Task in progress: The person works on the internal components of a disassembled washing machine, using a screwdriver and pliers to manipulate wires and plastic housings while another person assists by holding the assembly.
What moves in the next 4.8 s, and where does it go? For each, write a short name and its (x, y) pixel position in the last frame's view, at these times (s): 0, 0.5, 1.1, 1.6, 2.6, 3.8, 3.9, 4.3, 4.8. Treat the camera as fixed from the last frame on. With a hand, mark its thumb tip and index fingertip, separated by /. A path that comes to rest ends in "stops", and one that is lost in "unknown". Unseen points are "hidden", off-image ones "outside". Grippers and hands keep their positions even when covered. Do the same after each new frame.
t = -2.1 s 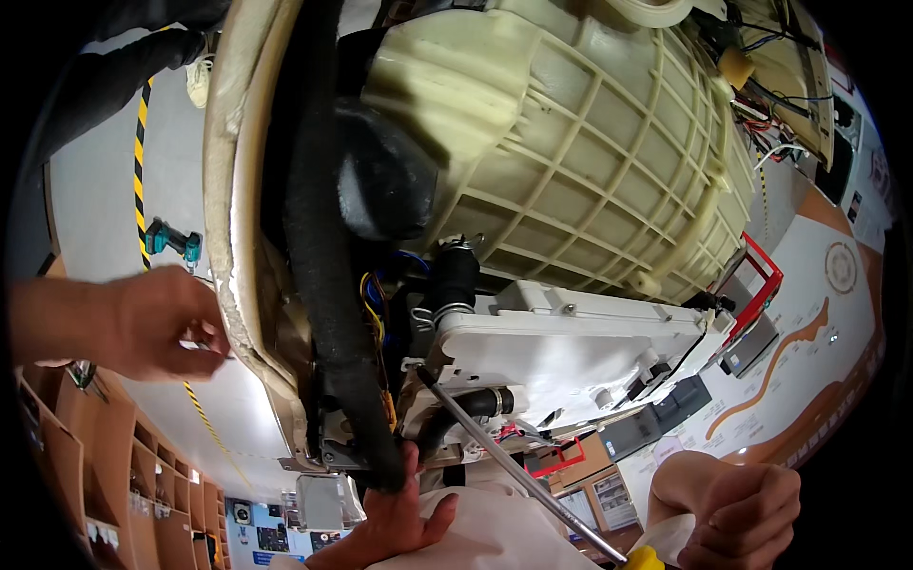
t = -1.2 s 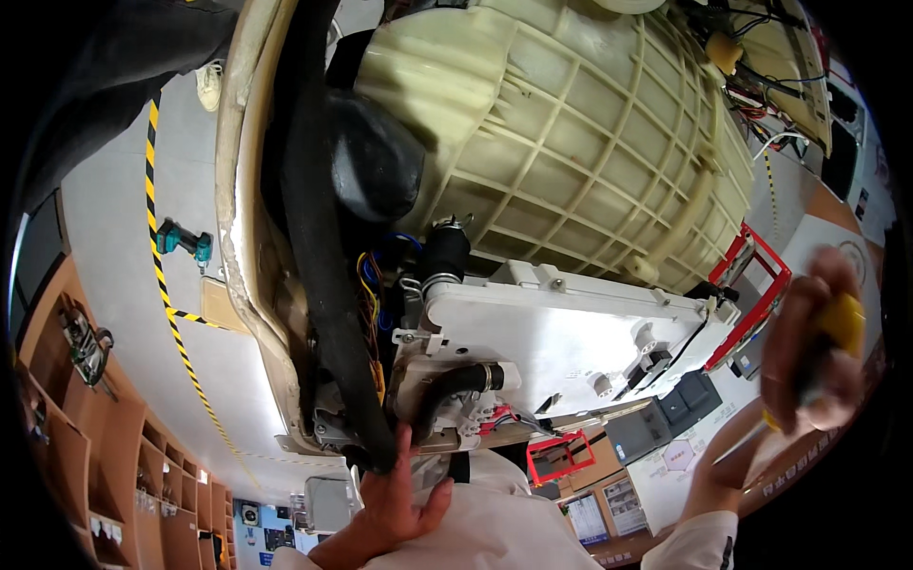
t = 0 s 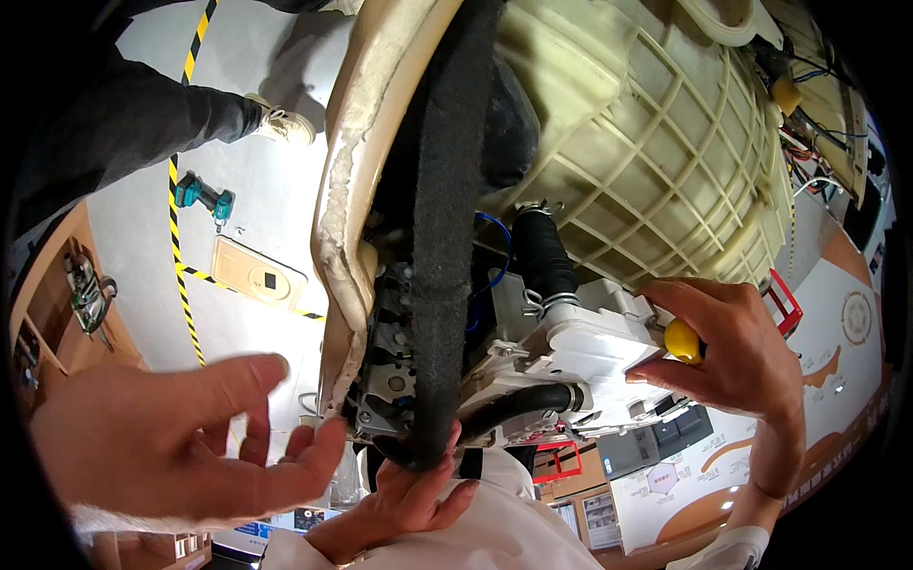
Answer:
yellow and black screwdriver: (683, 341) (689, 349) (687, 317) (695, 331) (697, 269) (717, 277) (712, 282) (705, 300) (703, 305)
white plastic dispenser housing: (611, 363) (617, 363) (620, 345) (625, 349) (622, 300) (667, 295) (661, 292) (645, 300) (628, 302)
left hand: (468, 487)/(441, 442) (468, 490)/(443, 439) (455, 499)/(423, 469) (451, 500)/(432, 478) (432, 458)/(433, 448) (528, 441)/(515, 439) (507, 428)/(496, 426) (446, 419)/(458, 410) (455, 431)/(475, 437)
right hand: (640, 387)/(654, 303) (643, 395)/(654, 307) (641, 358)/(644, 272) (651, 375)/(650, 286) (655, 303)/(665, 210) (678, 289)/(687, 239) (675, 290)/(700, 261) (664, 303)/(685, 274) (657, 321)/(677, 276)

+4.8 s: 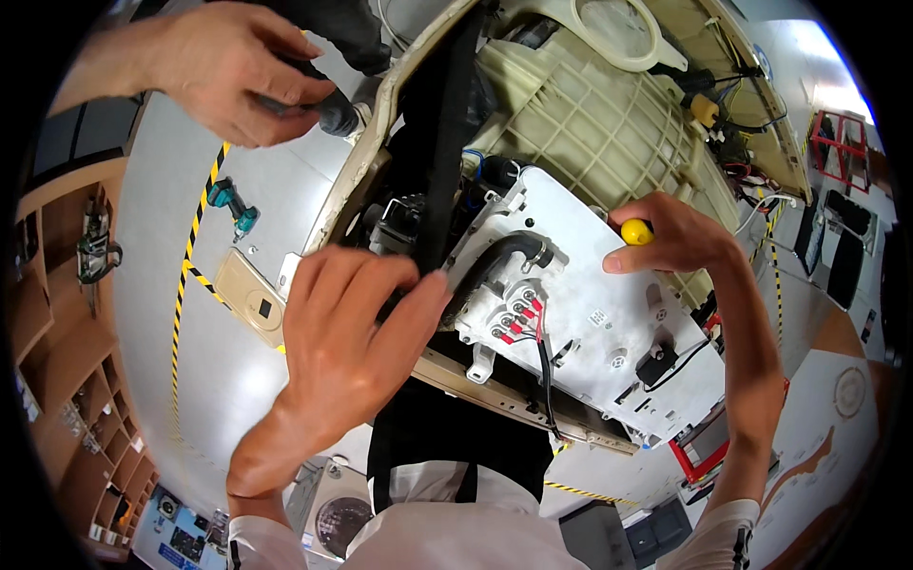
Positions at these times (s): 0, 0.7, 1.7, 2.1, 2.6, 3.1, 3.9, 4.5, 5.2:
yellow and black screwdriver: (636, 232) (632, 232) (600, 130) (589, 142) (582, 138) (707, 233) stops
white plastic dispenser housing: (592, 306) (573, 316) (606, 311) stops
left hand: (415, 302)/(432, 277) (475, 165)/(474, 170) (473, 196)/(484, 172) (447, 277)/(471, 243) (481, 345)/(513, 326) (516, 397)/(535, 392) (516, 360)/(527, 350) (527, 341)/(545, 336) (478, 450)/(472, 441)
right hand: (605, 268)/(626, 252) (602, 267)/(601, 208) (585, 137)/(595, 108) (569, 151)/(574, 118) (565, 150)/(572, 105) (675, 277)/(705, 250) (577, 456)/(580, 449) (613, 461)/(614, 456) (735, 425)/(729, 426)

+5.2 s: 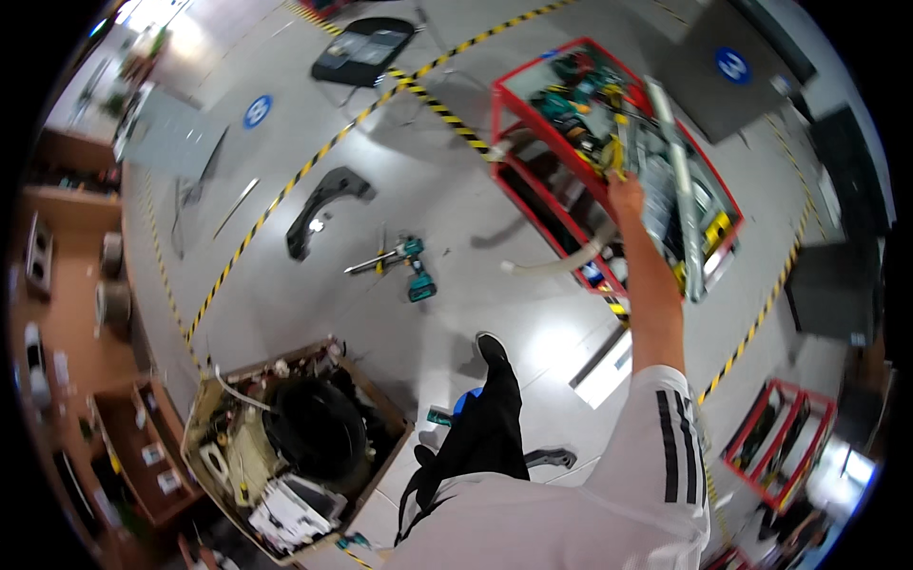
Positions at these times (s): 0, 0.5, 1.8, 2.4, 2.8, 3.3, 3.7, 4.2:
yellow and black pliers: (616, 160) (636, 131) (305, 562) (301, 553) (277, 545) (269, 532) (248, 529) (247, 523)
left hand: (367, 563)/(356, 561) outside outside/(323, 560) (308, 563)/(301, 549) (284, 559)/(283, 552) (276, 550)/(280, 542) (252, 538)/(255, 531) (248, 531)/(250, 524)
right hand: (613, 168)/(622, 172) (630, 121)/(626, 134) outside (334, 568)/(315, 558) (300, 565)/(295, 561) (272, 541)/(265, 531) (260, 555)/(234, 522) (252, 543)/(232, 515)

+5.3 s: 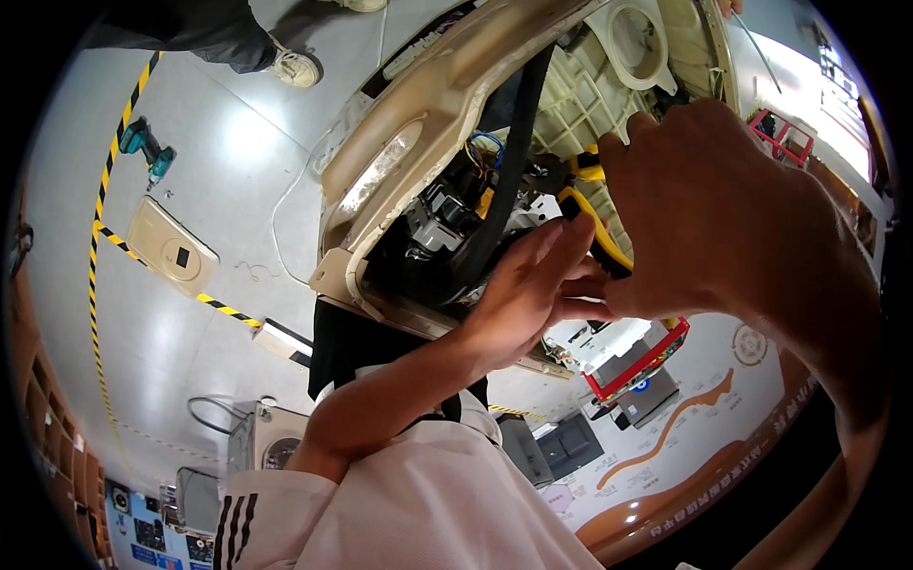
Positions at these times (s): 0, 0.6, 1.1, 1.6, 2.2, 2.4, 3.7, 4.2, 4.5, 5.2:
yellow and black pliers: (578, 181) (603, 181) (577, 190) (564, 192) (599, 184) (602, 184) (604, 174) (596, 172) (607, 197) (617, 204)
white plastic dispenser housing: (588, 335) (588, 335) (588, 335) (588, 335) (582, 308) (584, 307) (588, 301) (581, 316) (577, 228) (575, 228)
left hand: (584, 225)/(604, 236) (599, 206)/(649, 123) (502, 237)/(512, 200) (583, 261)/(593, 231) (592, 234)/(596, 199) (598, 224)/(605, 196) (589, 202)/(601, 180) (589, 209)/(588, 205) (595, 214)/(597, 208) (593, 223)/(596, 213)
right hand: (618, 279)/(650, 168) (627, 264)/(669, 186) (617, 242)/(661, 185) (619, 242)/(675, 203) (641, 215)/(661, 170) (645, 218)/(661, 168) (643, 226)/(673, 181) (627, 214)/(677, 210) (635, 250)/(679, 206) (635, 248)/(662, 242)

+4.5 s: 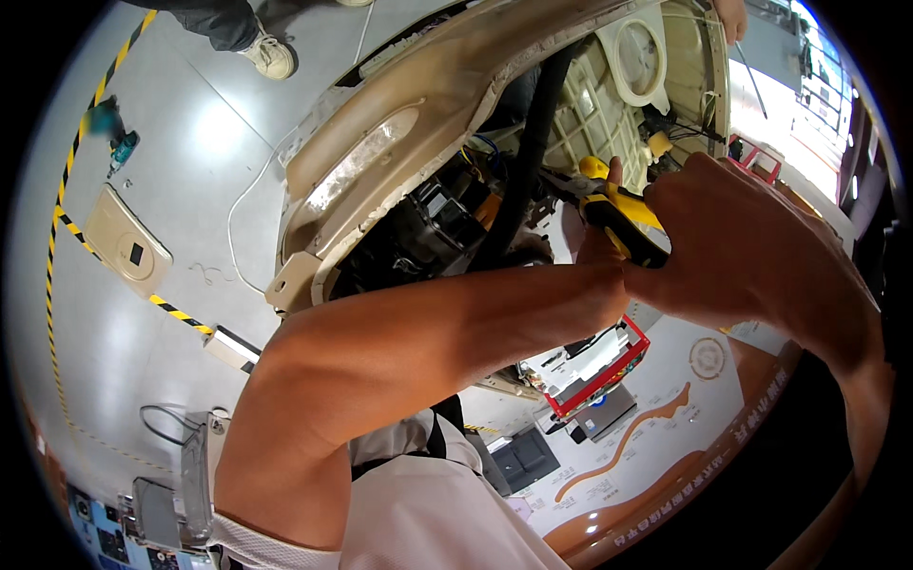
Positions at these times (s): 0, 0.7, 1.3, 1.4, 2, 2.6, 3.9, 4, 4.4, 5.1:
yellow and black pliers: (611, 214) (617, 222) (618, 204) (617, 202) (613, 201) (615, 198) (591, 236) (594, 237) (588, 259) (601, 214)
white plastic dispenser housing: (564, 245) (563, 246) (563, 244) (564, 243) (571, 252) (580, 295) (573, 295) (573, 295) (573, 295) (553, 290)
short black ribbed hose with clamp: hidden hidden hidden hidden hidden hidden (523, 157) (522, 158) (532, 134) (531, 169)
left hand: (577, 231)/(579, 225) (576, 241)/(579, 230) (573, 250)/(581, 236) (573, 249)/(581, 235) (564, 254)/(574, 237) (548, 253)/(546, 212) (513, 174)/(521, 142) (511, 173)/(520, 139) (522, 148)/(542, 112) (511, 402)/(514, 336)
right hand: (642, 273)/(682, 228) (638, 270)/(660, 264) (624, 224)/(652, 264) (623, 223)/(653, 263) (625, 237)/(668, 252) (631, 242)/(645, 251) (599, 273)/(582, 250) (603, 280)/(582, 266) (594, 309)/(581, 256) (593, 272)/(584, 215)

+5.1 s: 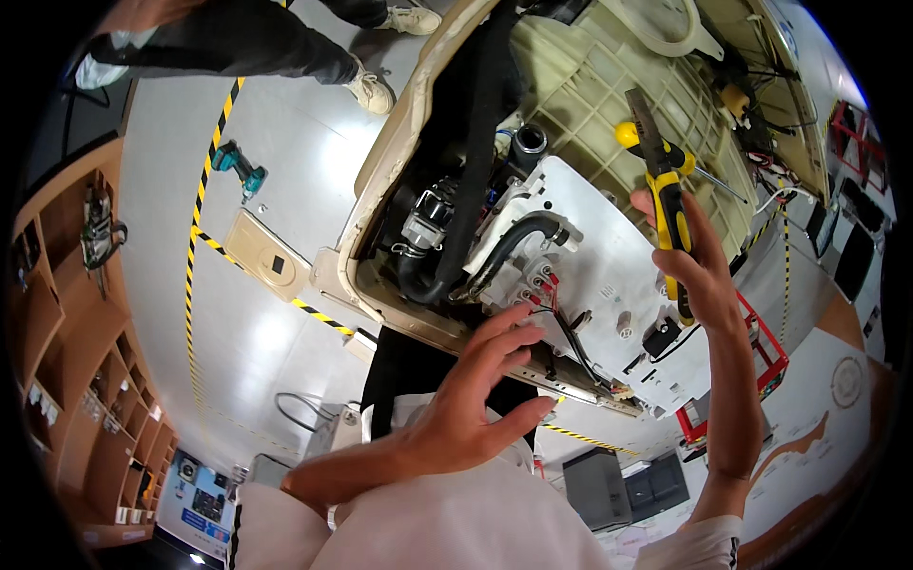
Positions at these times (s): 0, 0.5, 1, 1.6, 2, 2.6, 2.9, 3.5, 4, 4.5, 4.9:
yellow and black pliers: (663, 188) (655, 194) (665, 199) (659, 199) (644, 193) (625, 181) (618, 174) (614, 169) (610, 166) (625, 173) (656, 301)
white plastic dispenser housing: (599, 278) (595, 281) (607, 293) (615, 294) (609, 295) (606, 300) (602, 296) (595, 282) (592, 280) (600, 290) (618, 313)
left hand: (540, 400)/(543, 327) (557, 384)/(537, 332) (570, 378)/(551, 329) (564, 406)/(565, 348) (461, 292)/(453, 255) (520, 272)/(539, 241) (532, 245)/(561, 224) (535, 242)/(565, 223) (529, 240)/(558, 219) (529, 242)/(557, 221) (539, 247)/(562, 222)
right hand: (658, 257)/(652, 194) (653, 257)/(649, 194) (655, 256)/(662, 202) (650, 251)/(661, 196) (638, 244)/(651, 188) (622, 231)/(636, 173) (617, 222)/(629, 165) (606, 219)/(620, 162) (603, 217)/(617, 165) (619, 218)/(637, 172) (653, 347)/(649, 319)

